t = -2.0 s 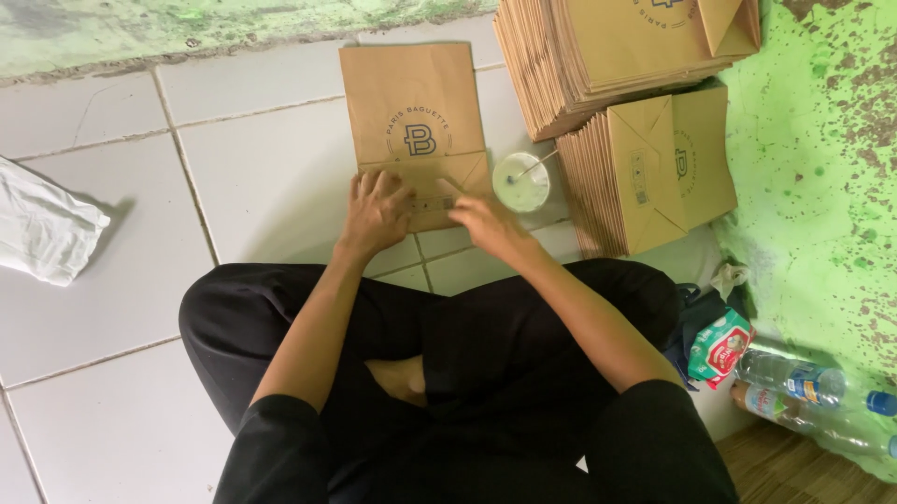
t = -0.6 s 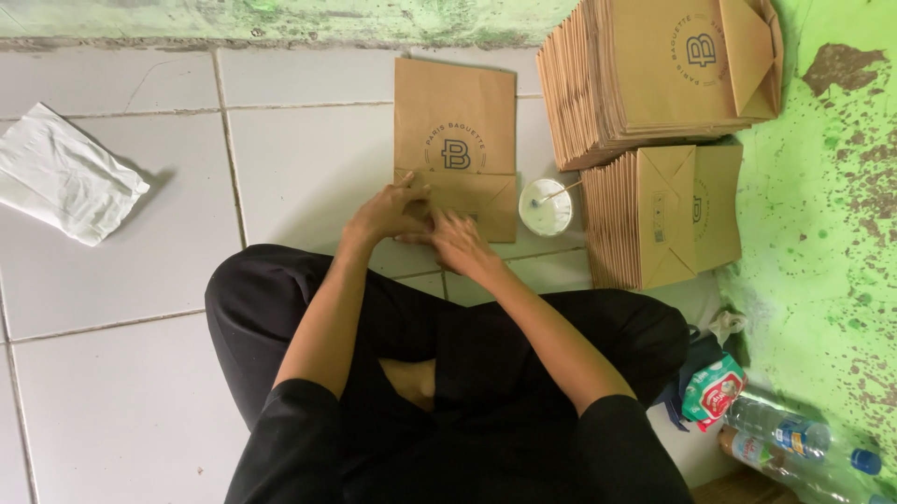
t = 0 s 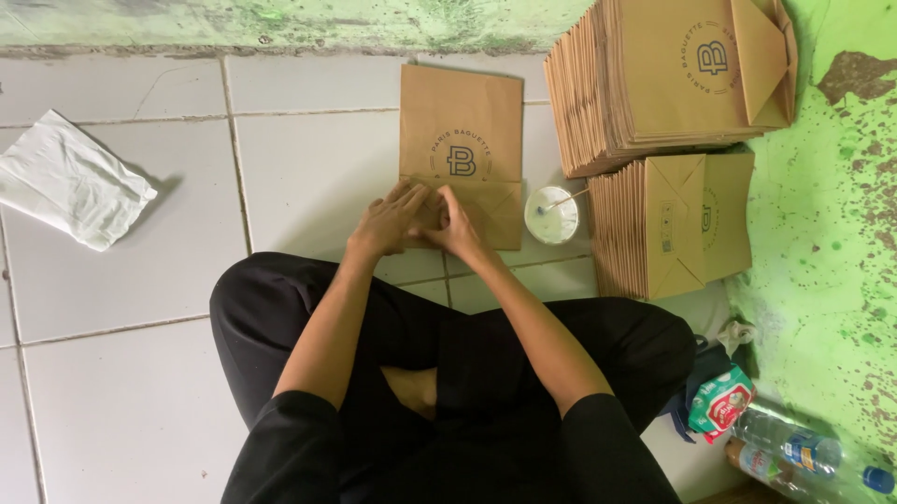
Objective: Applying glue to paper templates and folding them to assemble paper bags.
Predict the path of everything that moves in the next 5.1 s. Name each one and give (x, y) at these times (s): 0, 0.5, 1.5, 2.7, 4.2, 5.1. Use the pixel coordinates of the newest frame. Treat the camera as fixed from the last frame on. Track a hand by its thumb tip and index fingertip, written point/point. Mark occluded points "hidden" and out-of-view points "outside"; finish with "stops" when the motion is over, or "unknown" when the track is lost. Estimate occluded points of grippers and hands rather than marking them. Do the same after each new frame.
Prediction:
brown paper bag with logo: (461, 157) (459, 156) (426, 155) (435, 159) (438, 155) (435, 163)
left hand: (404, 237)/(425, 190) (419, 242)/(427, 206) (389, 228)/(397, 196) (414, 249)/(412, 197) (404, 232)/(410, 201) (399, 245)/(404, 208)
right hand: (414, 230)/(433, 196) (446, 201)/(446, 192) (415, 253)/(420, 207) (472, 266)/(470, 248) (419, 224)/(425, 198) (462, 276)/(475, 265)

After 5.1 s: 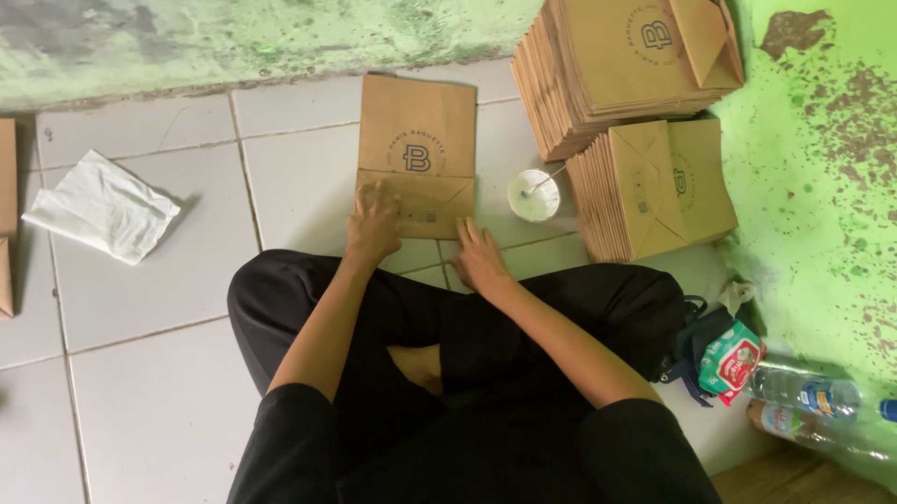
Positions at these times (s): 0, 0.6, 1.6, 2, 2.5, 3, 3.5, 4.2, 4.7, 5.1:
brown paper bag with logo: (416, 157) (415, 159) (420, 170) (429, 157) outside (714, 185) (695, 186) (677, 191) stops
brown paper bag with logo: (650, 46) (650, 46) (650, 46) (650, 46) (650, 46) (650, 46) (650, 46) (650, 46) (639, 54) (634, 71)
left hand: (392, 235)/(394, 202) (398, 238)/(397, 198) (395, 230)/(387, 220) (407, 210)/(395, 207) (448, 237)/(445, 224) (652, 240)/(637, 215) (669, 225)/(666, 189) (656, 180)/(654, 137) (599, 214)/(599, 178) (585, 226)/(572, 203)
right hand: (452, 256)/(463, 246) (416, 236)/(404, 204) (447, 229)/(484, 207) (458, 227)/(474, 212) (867, 195)/(895, 191) (678, 241)/(699, 249) (689, 240)/(713, 242) (745, 105)/(750, 94) (683, 82)/(693, 92) (694, 101)/(688, 113)

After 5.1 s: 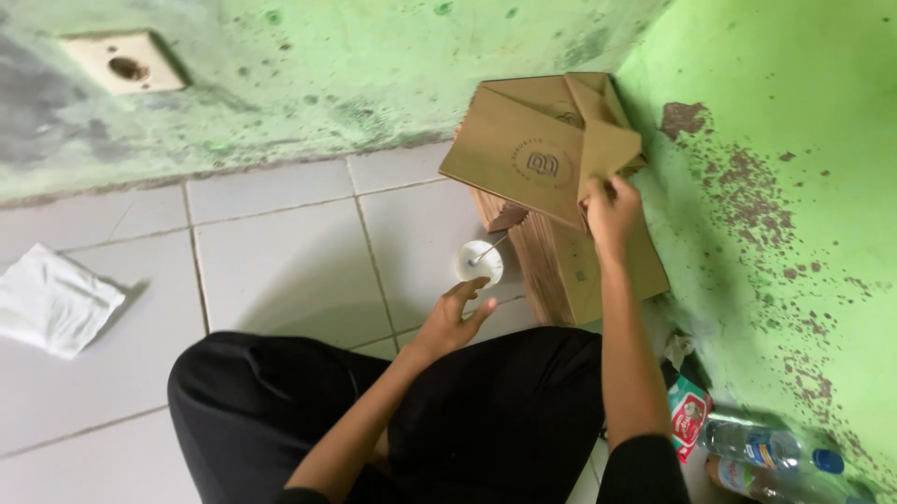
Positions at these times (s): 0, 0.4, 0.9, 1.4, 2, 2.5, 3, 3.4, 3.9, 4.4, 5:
brown paper bag with logo: (538, 154) (320, 197) (367, 244) (373, 256) (377, 255) (378, 252) (377, 250) (374, 260) (371, 257) (379, 248) (372, 247)
left hand: (495, 304)/(487, 280) (362, 274)/(375, 259) (307, 255)/(286, 252) (350, 344)/(335, 263) (378, 325)/(351, 268) (376, 318)/(360, 268) (362, 307)/(361, 268) (346, 302)/(357, 267) (314, 293)/(326, 266) (299, 300)/(315, 262) (397, 323)/(401, 293)
right hand: (591, 181)/(588, 191) (367, 307)/(363, 287) (415, 297)/(415, 285) (394, 310)/(387, 255) (382, 308)/(393, 263) (391, 304)/(389, 263) (378, 294)/(394, 259) (399, 288)/(389, 261) (401, 291)/(407, 264) (438, 279)/(424, 258) (417, 289)/(399, 267)

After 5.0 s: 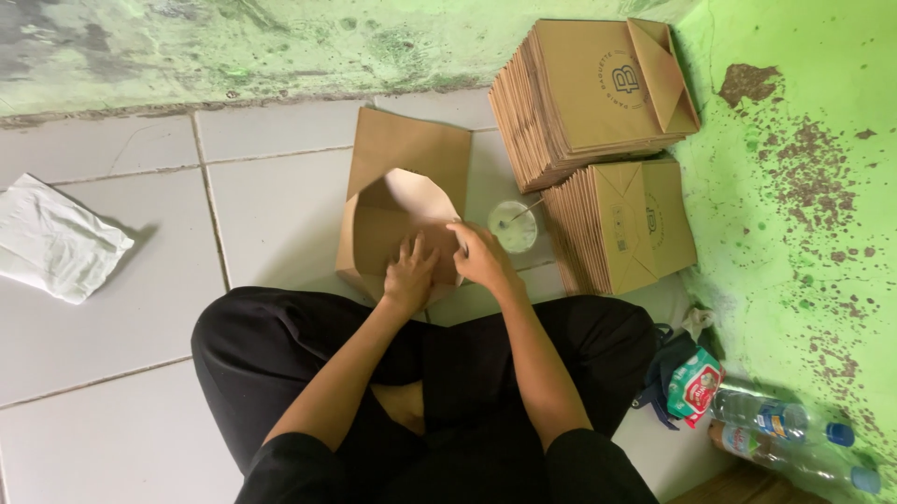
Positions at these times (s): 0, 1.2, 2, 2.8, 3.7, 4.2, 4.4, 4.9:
thin glue brush: (524, 211) (524, 211) (517, 213) (522, 213) (383, 218) (377, 241) (382, 209) (382, 220)
left hand: (428, 283)/(433, 252) (449, 288)/(433, 250) (428, 283)/(410, 258) (430, 293)/(416, 274) (435, 305)/(422, 270) stops
right hand: (464, 250)/(444, 226) (527, 227)/(555, 203) (515, 212)/(514, 204) (524, 205)/(527, 201) (381, 214)/(380, 209) (379, 238)/(378, 235) (394, 208)/(391, 209) (386, 216)/(383, 215)

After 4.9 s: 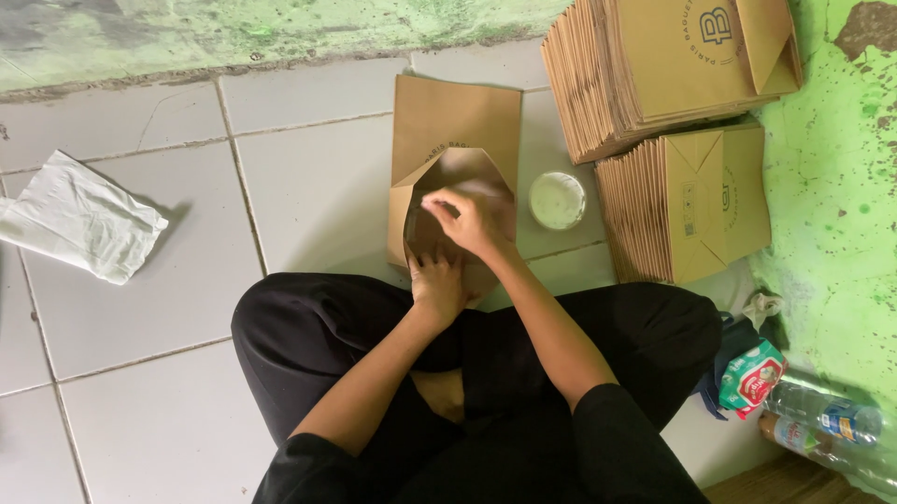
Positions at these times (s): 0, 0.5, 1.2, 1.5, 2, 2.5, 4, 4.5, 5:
thin glue brush: (422, 209) (418, 235) (435, 204) (554, 170) (568, 203) (572, 199) (495, 241) (494, 252) (496, 250)
left hand: (474, 295)/(457, 257) (471, 296)/(454, 256) (476, 301)/(453, 258) (492, 288)/(457, 275) (498, 282)/(460, 276) (502, 283)/(471, 268) (516, 284)/(466, 272) (518, 286)/(466, 267) (517, 285)/(465, 264)
right hand: (427, 204)/(424, 203) (423, 231)/(422, 231) (442, 201)/(441, 199) (567, 158)/(573, 155) (572, 199)/(572, 195) (586, 188)/(590, 182) (494, 237)/(508, 241) stops

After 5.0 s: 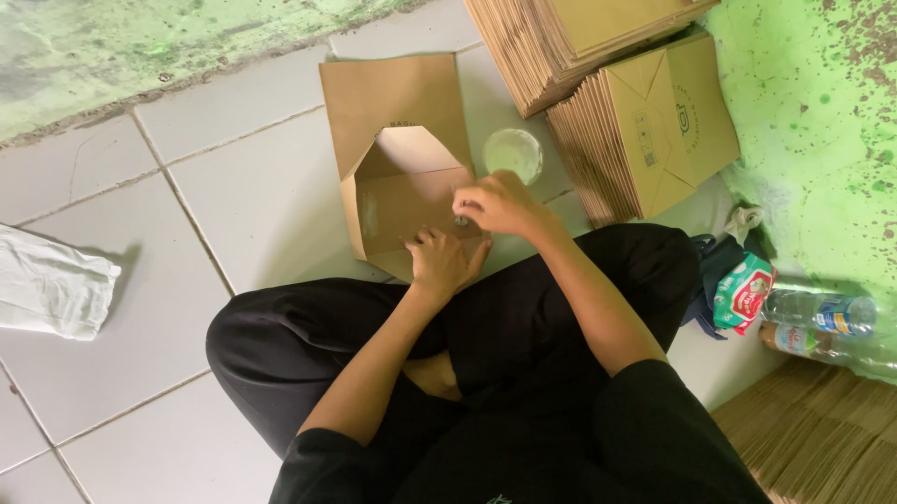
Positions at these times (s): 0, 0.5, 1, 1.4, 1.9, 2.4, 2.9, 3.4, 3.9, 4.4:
thin glue brush: (461, 216) (467, 215) (462, 215) (458, 213) (524, 144) (523, 145) (535, 132) (431, 183) (420, 202) (414, 217)
left hand: (492, 247)/(437, 237) (493, 246)/(439, 239) (491, 247)/(437, 239) (491, 247)/(437, 236) (489, 246)/(439, 240) (488, 246)/(440, 240) (487, 251)/(440, 247) (484, 265)/(438, 247) (481, 274)/(438, 252) (478, 274)/(441, 246)
right hand: (453, 208)/(469, 209) (464, 208)/(482, 208) (459, 211)/(460, 206) (456, 211)/(458, 207) (529, 138)/(528, 136) (527, 141)/(525, 137) (555, 118)/(561, 110) (435, 174)/(431, 167) (421, 201)/(422, 199) (417, 213)/(422, 212)

